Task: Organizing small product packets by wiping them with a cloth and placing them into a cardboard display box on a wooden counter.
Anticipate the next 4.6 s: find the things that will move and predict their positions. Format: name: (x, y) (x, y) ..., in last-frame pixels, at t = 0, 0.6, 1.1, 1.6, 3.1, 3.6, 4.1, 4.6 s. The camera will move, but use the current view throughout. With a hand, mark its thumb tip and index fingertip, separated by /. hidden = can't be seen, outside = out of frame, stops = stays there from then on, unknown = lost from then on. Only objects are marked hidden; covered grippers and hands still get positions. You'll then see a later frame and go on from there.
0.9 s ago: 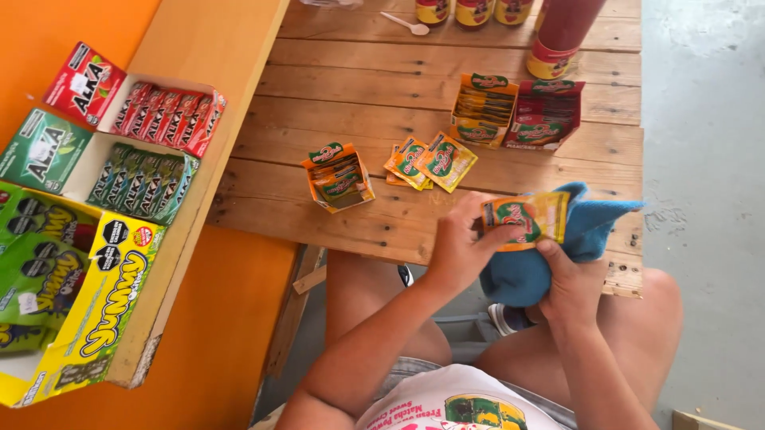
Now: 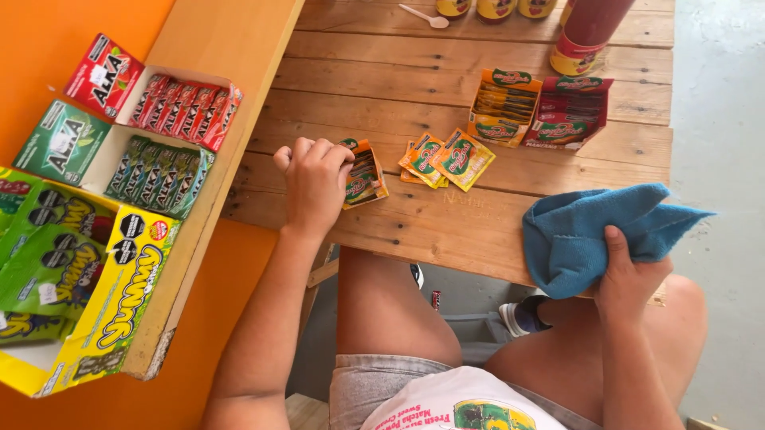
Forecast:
blue cloth: (598, 236) (602, 234) (606, 235) (545, 233) (588, 228) (582, 226) (589, 230) (551, 229)
yellow-orange drink packet: (463, 160) (463, 160) (488, 170) (586, 189) (335, 160) hidden hidden hidden
yellow-orange drink packet: (426, 158) (426, 158) (426, 158) (426, 158) (426, 158) (426, 158) (452, 154) hidden
left hand: (352, 168)/(354, 162) (457, 154)/(447, 145) (493, 181)/(458, 155) (550, 229)/(554, 223) (348, 166)/(335, 167) (421, 162)/(419, 147) (457, 165)/(443, 153) (526, 244)/(538, 241)
right hand: (612, 222)/(623, 224) (617, 222)/(630, 226) (625, 227)/(644, 224) (551, 243)/(563, 238) (600, 228)/(613, 211) (591, 228)/(599, 214) (597, 227)/(610, 217) (561, 244)/(577, 210)

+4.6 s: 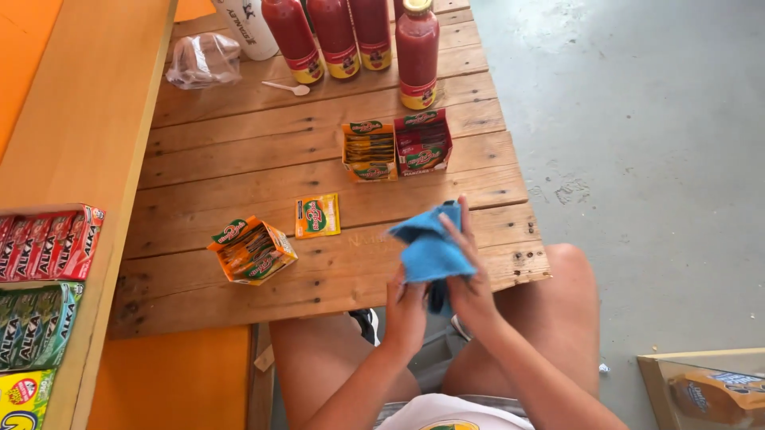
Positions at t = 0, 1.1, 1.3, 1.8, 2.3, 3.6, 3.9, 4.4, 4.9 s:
blue cloth: (433, 247) (479, 231) (474, 233) (470, 235) (473, 236) (470, 233) (473, 233) (457, 245) (473, 220)
yellow-orange drink packet: (317, 215) (317, 215) (317, 215) (317, 215) (317, 215) (317, 215) (334, 214) (416, 223) (447, 266)
left hand: (420, 266)/(430, 260) (233, 233)/(216, 240) (244, 242)/(229, 247) (245, 249)/(253, 248) (283, 283)/(224, 230) (330, 213)/(302, 192) (346, 213)/(298, 185) (404, 225)/(404, 219) (415, 250)/(449, 224)
right hand: (445, 258)/(447, 225) (469, 230)/(482, 214) (464, 233)/(475, 218) (461, 235)/(471, 217) (464, 237)/(475, 217) (471, 231)/(480, 214) (473, 229)/(482, 212) (456, 251)/(460, 227) (500, 218)/(471, 215)

